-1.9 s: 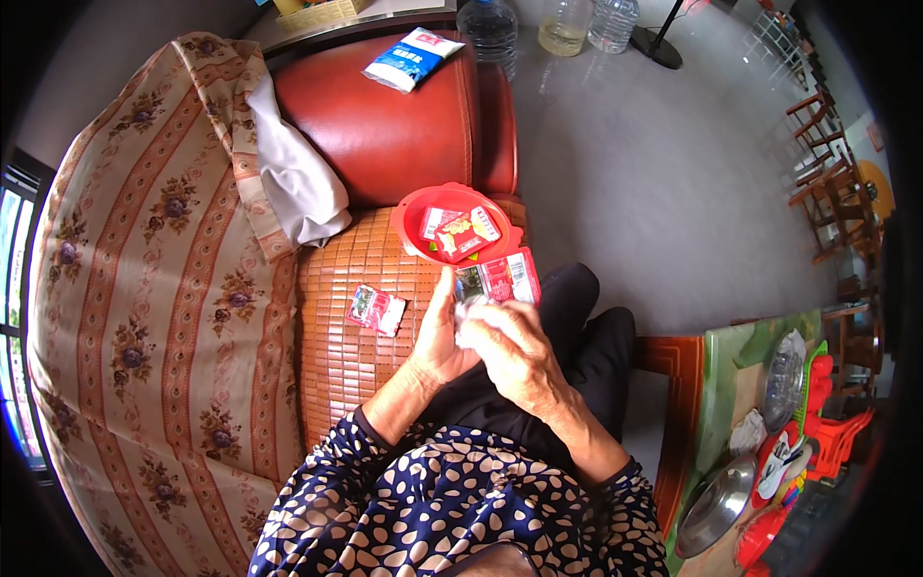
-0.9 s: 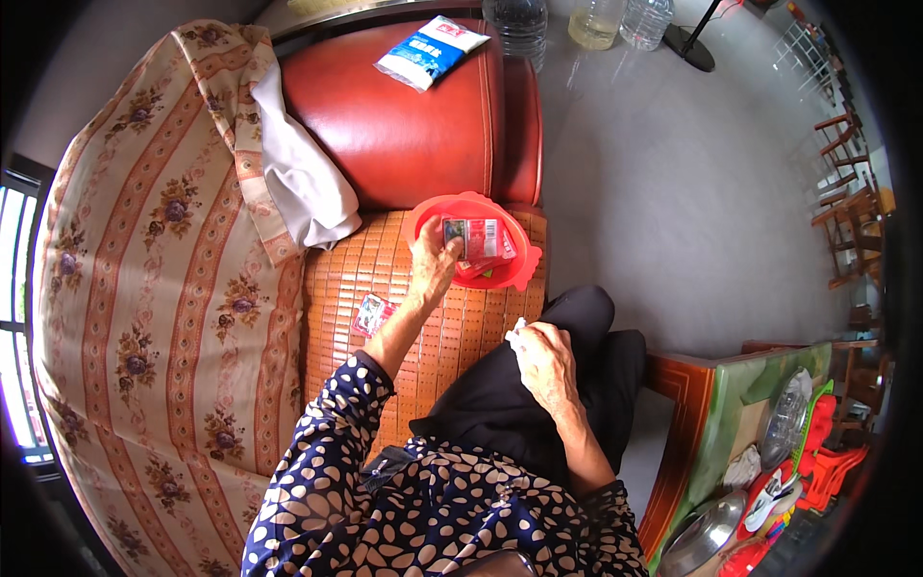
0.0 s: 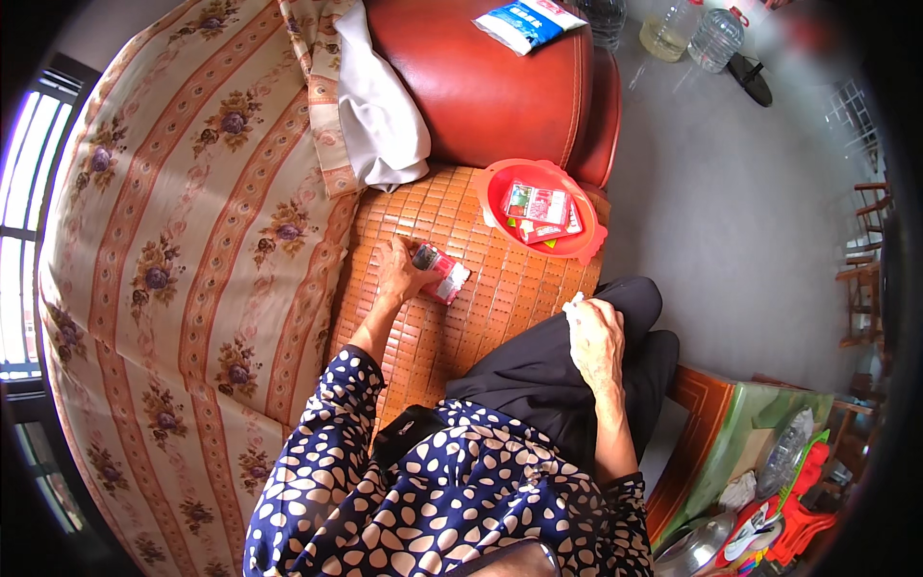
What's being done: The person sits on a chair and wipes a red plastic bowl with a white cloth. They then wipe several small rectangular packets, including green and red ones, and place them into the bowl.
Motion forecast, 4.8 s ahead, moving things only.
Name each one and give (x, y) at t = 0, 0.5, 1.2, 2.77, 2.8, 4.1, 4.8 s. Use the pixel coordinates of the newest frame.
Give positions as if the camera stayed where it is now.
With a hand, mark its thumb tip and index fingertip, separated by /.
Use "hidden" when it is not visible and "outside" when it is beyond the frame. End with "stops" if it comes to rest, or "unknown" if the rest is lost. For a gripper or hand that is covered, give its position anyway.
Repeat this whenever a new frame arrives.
red rectangular packet: (440, 273) (438, 279) (588, 318) (608, 303) (607, 301) (613, 326) (603, 334)
small white cloth: (577, 300) (577, 304) (554, 325) (576, 301) (576, 301) (603, 299) (624, 283)
left hand: (438, 275)/(410, 246) (442, 275)/(414, 254) (552, 301)/(568, 283) (566, 349)/(587, 297) (565, 349)/(586, 297) (545, 277)/(591, 273) (535, 269)/(594, 272)
right hand: (574, 315)/(575, 307) (575, 315)/(577, 306) (564, 338)/(571, 316) (563, 341)/(560, 318) (566, 338)/(564, 315) (595, 331)/(601, 307) (620, 306)/(630, 279)

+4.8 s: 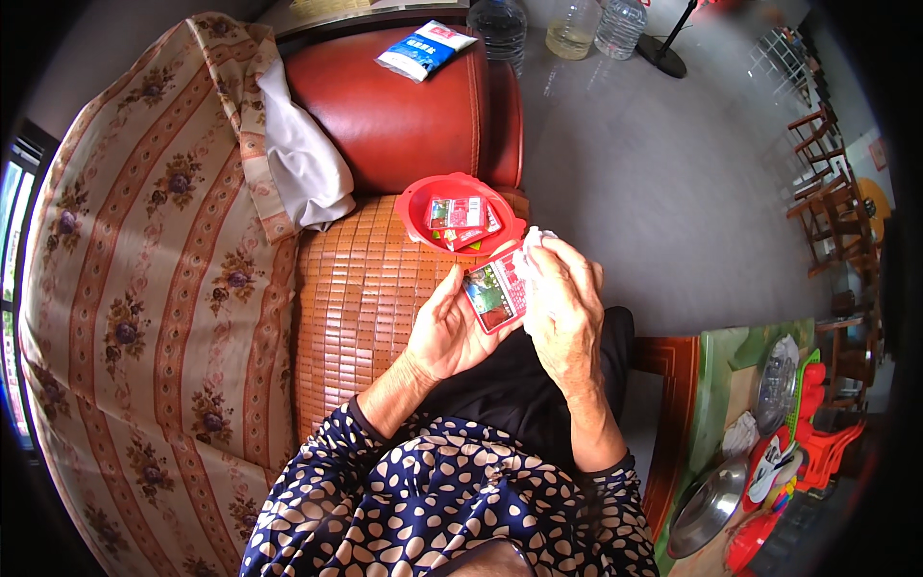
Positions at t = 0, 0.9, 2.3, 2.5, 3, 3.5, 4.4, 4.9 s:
red rectangular packet: (503, 287) (524, 281) (538, 274) (536, 272) (538, 276) (535, 272) (530, 277) (519, 287)
small white cloth: (534, 252) (475, 356) (559, 278) (544, 286) (483, 330) (532, 289) (612, 310) (560, 291)
left hand: (451, 262)/(509, 253) (448, 252)/(517, 248) (471, 243)/(547, 233) (471, 245)/(545, 233) (460, 246)/(540, 248) (460, 244)/(538, 239) (496, 273)/(525, 255) (491, 257)/(537, 258)
right hand: (536, 275)/(537, 247) (492, 376)/(472, 357) (567, 300)/(565, 263) (548, 303)/(545, 269) (500, 358)/(481, 333) (534, 324)/(532, 292) (610, 301)/(619, 278) (552, 314)/(562, 293)

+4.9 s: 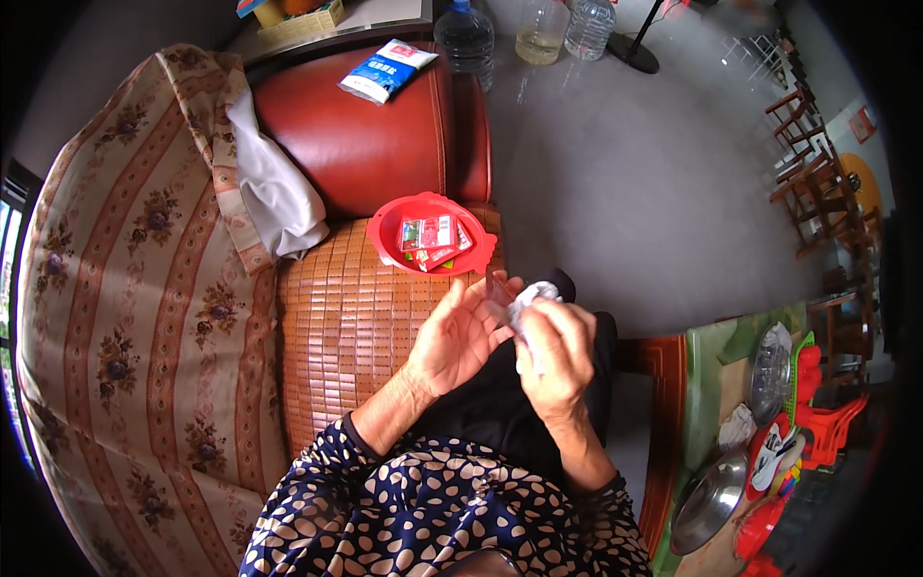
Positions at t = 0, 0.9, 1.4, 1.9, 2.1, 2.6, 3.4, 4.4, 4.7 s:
red rectangular packet: (487, 306) (470, 325) (475, 310) (479, 309) (481, 309) (483, 309) (480, 308) (468, 294) (485, 303)
small white cloth: (528, 307) (494, 280) (470, 381) (509, 324) (507, 340) (551, 341) (532, 282) (491, 400) (534, 305)
left hand: (456, 278)/(504, 274) (457, 279)/(509, 272) (447, 273)/(503, 256) (453, 277)/(512, 248) (453, 277)/(513, 250) (458, 274)/(515, 247) (453, 273)/(502, 252) (417, 265)/(483, 236) (457, 278)/(500, 240)
right hand: (522, 330)/(528, 309) (489, 324)/(492, 284) (490, 391)/(472, 376) (523, 348)/(509, 320) (507, 371)/(496, 344) (561, 339)/(565, 307) (534, 305)/(526, 278) (493, 421)/(479, 405) (540, 338)/(525, 316)

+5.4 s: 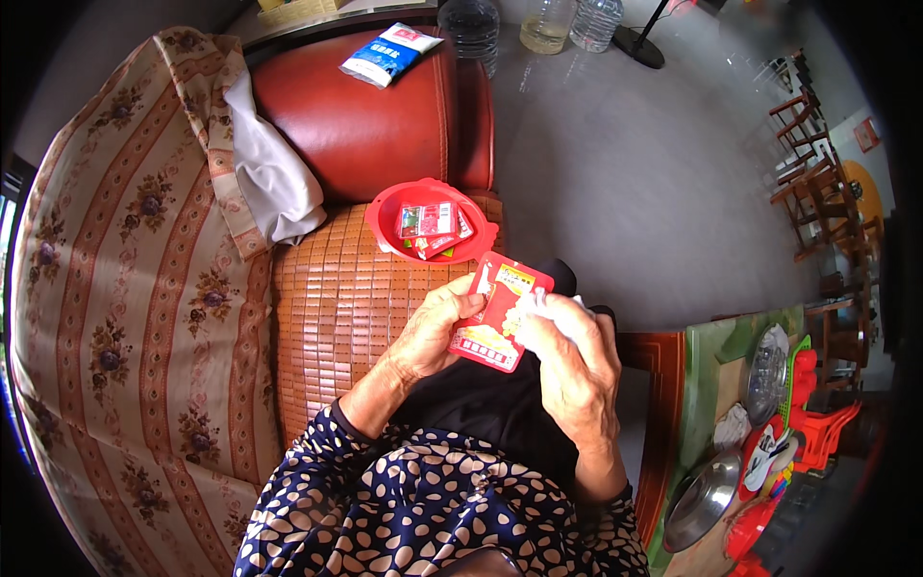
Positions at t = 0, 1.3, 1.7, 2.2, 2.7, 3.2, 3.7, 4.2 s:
red rectangular packet: (500, 312) (507, 294) (498, 290) (503, 289) (494, 281) (480, 280) (420, 225) (422, 230)
small white cloth: (539, 307) (512, 290) (521, 327) (513, 313) (509, 315) (475, 335) (477, 311) (475, 302)
left hand: (484, 294)/(509, 276) (482, 289)/(509, 270) (467, 276)/(491, 260) (465, 274)/(489, 259) (456, 264)/(480, 249) (462, 274)/(475, 259) (401, 224)/(389, 212) (411, 221)/(393, 205)
right hand: (542, 340)/(530, 321) (509, 326)/(503, 296) (524, 348)/(514, 321) (510, 347)/(500, 320) (507, 344)/(498, 317) (491, 354)/(477, 333) (493, 324)/(480, 310) (488, 313)/(475, 301)

